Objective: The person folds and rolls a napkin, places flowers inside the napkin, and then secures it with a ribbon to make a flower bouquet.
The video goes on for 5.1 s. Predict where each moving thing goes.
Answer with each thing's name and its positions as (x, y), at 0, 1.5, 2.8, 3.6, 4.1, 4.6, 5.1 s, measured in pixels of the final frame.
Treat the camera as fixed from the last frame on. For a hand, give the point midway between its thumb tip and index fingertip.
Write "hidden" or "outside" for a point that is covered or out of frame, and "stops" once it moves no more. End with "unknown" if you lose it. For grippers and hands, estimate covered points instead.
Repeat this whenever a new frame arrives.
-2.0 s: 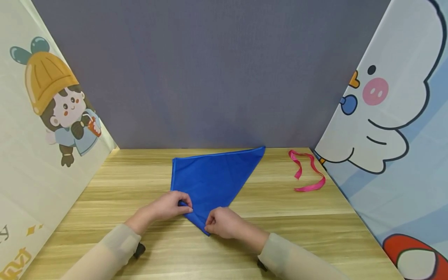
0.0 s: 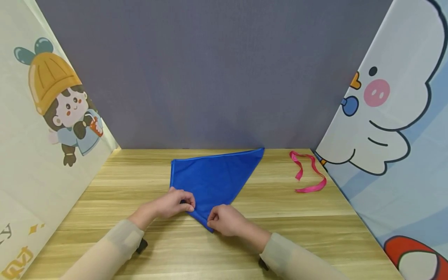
left hand: (194, 212) (195, 213) (197, 219) stops

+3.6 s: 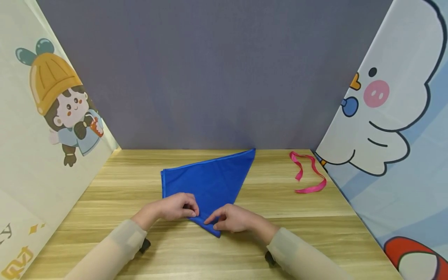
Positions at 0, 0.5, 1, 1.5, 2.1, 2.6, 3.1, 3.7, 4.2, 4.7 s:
left hand: (197, 218) (198, 220) (197, 220) (195, 219) (196, 218) (198, 214) (198, 214) (197, 220) (202, 229) (203, 226)

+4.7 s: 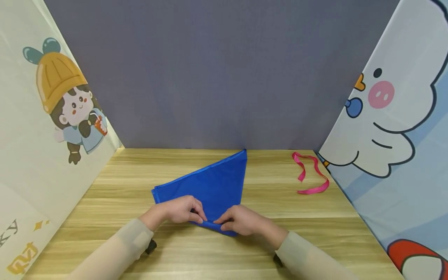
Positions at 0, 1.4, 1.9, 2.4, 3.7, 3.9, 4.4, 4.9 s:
left hand: (205, 225) (204, 224) (206, 226) (211, 228) (211, 228) (211, 228) (212, 226) (213, 218)
right hand: (219, 229) (222, 225) (221, 232) (227, 231) (230, 229) (229, 234) (231, 231) (232, 222)

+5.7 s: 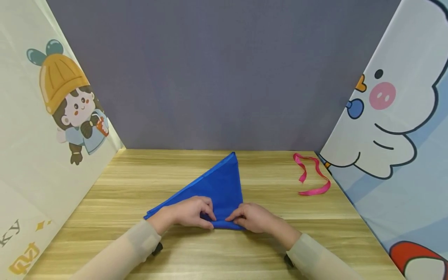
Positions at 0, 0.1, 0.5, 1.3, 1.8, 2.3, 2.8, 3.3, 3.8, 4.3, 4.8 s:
left hand: (216, 227) (216, 228) (218, 227) (217, 227) (215, 219) (214, 216) (214, 217) (214, 216) (213, 211) (213, 212) (213, 215)
right hand: (232, 223) (232, 224) (232, 224) (236, 226) (236, 221) (236, 215) (236, 216) (235, 216) (236, 213) (236, 213) (235, 216)

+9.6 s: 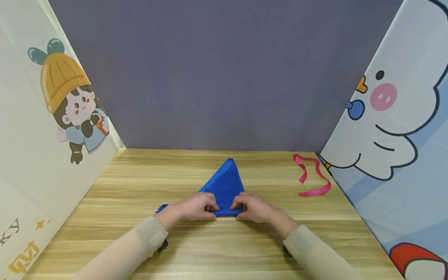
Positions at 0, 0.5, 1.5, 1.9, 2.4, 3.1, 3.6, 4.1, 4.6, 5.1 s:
left hand: (219, 218) (219, 214) (220, 211) (220, 214) (220, 213) (222, 212) (223, 214) (224, 212) stops

